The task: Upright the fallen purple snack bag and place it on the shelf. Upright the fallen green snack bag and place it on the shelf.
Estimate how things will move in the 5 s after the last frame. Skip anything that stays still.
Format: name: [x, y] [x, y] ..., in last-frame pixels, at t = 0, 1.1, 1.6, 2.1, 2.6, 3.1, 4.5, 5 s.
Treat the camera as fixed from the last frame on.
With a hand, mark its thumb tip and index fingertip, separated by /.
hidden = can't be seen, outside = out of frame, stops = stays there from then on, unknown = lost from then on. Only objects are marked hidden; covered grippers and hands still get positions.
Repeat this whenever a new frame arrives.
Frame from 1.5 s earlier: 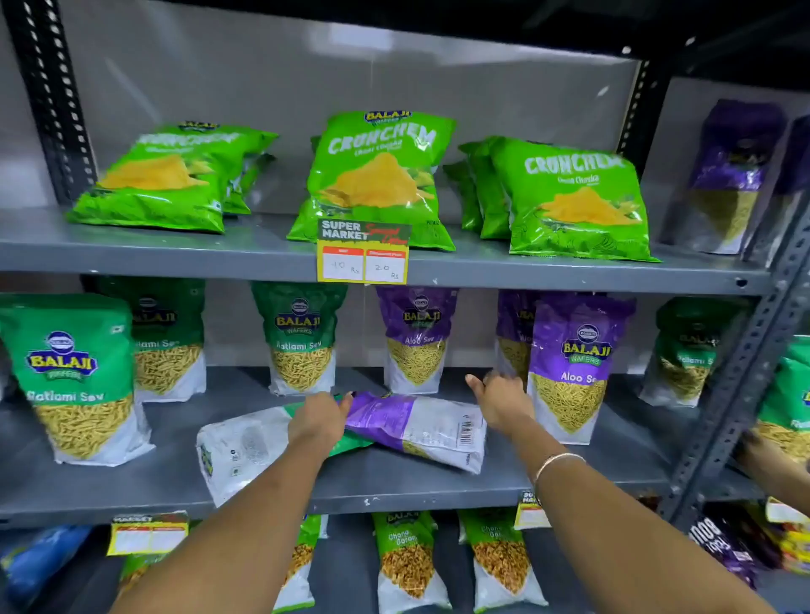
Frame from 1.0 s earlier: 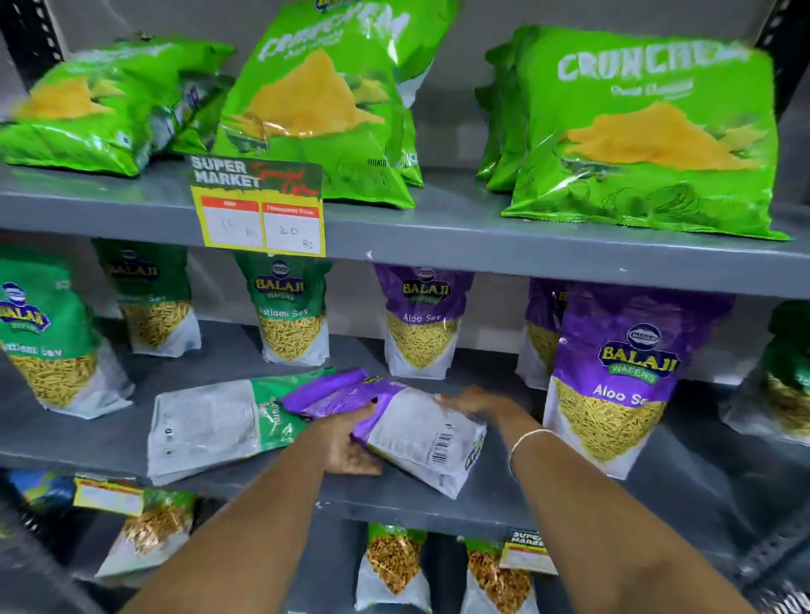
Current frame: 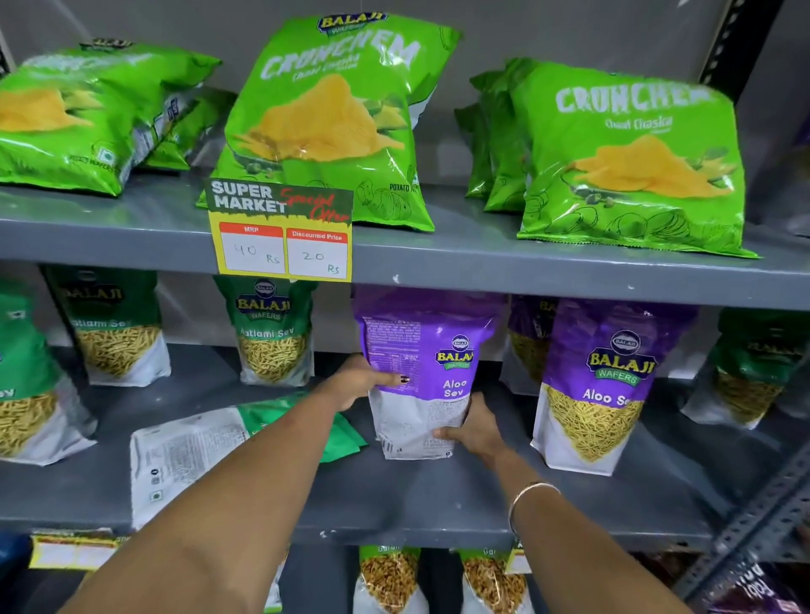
green Ratlami Sev snack bag: [234, 446] [234, 446] [234, 446] [255, 446] [225, 469] [240, 381] [235, 379] [247, 371]
left hand: [401, 385]/[400, 372] [406, 410]/[388, 387] [393, 418]/[376, 393] [243, 407]/[226, 400] [182, 459]/[173, 467] [192, 435]/[195, 410] [203, 431]/[221, 393] [215, 414]/[215, 389]
right hand: [430, 438]/[458, 407] [432, 441]/[432, 407] [442, 418]/[438, 392] [382, 464]/[394, 487] [268, 444]/[256, 452] [251, 380]/[257, 365] [199, 445]/[251, 390] [235, 431]/[263, 389]

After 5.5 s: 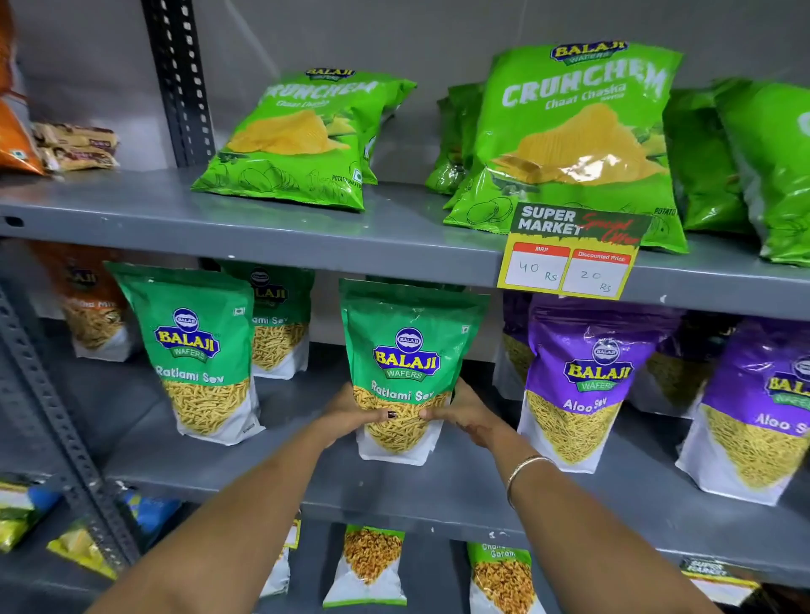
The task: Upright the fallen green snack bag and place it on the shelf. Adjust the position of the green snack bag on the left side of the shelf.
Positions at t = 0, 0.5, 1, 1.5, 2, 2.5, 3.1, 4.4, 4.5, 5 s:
green Ratlami Sev snack bag: [405, 371] [411, 369] [411, 369] [411, 369] [411, 369] [411, 369] [404, 373] [398, 404] stops
green Ratlami Sev snack bag: [196, 352] [196, 352] [210, 353] [191, 380] [183, 383] [173, 385] stops
left hand: [391, 418]/[372, 391] [210, 434]/[199, 449] [193, 424]/[188, 399] [179, 459]/[177, 418] [175, 466]/[172, 423] [259, 501]/[237, 512] [376, 444]/[361, 425] [365, 480]/[350, 455] [366, 478]/[351, 454] [371, 529]/[351, 538]
right hand: [421, 421]/[420, 383] [286, 440]/[299, 437] [205, 421]/[236, 387] [190, 449]/[235, 416] [186, 455]/[231, 418] [356, 469]/[371, 476] [410, 447]/[428, 417] [399, 481]/[431, 450] [398, 480]/[431, 449] [476, 485]/[514, 459]

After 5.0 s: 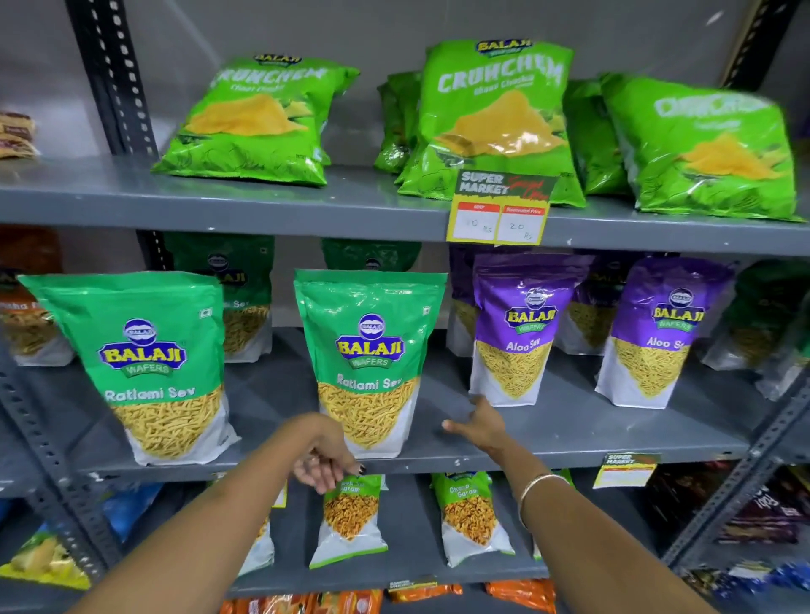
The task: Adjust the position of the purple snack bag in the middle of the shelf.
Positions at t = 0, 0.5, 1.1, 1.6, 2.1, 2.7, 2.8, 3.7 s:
purple Aloo Sev snack bag: [521, 329] [517, 329] [536, 350] [550, 361] stops
purple Aloo Sev snack bag: [661, 333] [661, 333] [661, 333] [661, 333] [661, 333] [649, 333] [646, 331] [695, 360]
left hand: [356, 469]/[341, 476] [514, 389]/[471, 373] [520, 421]/[490, 399] [530, 429]/[489, 408] [524, 459]/[489, 455] [641, 387]/[586, 364] [642, 378]/[600, 362] [694, 411]/[657, 401]
right hand: [442, 422]/[471, 399] [527, 385]/[538, 363] [542, 417]/[539, 391] [554, 431]/[549, 401] [566, 426]/[575, 395] [664, 382]/[669, 363] [663, 386]/[660, 364] [714, 417]/[697, 396]

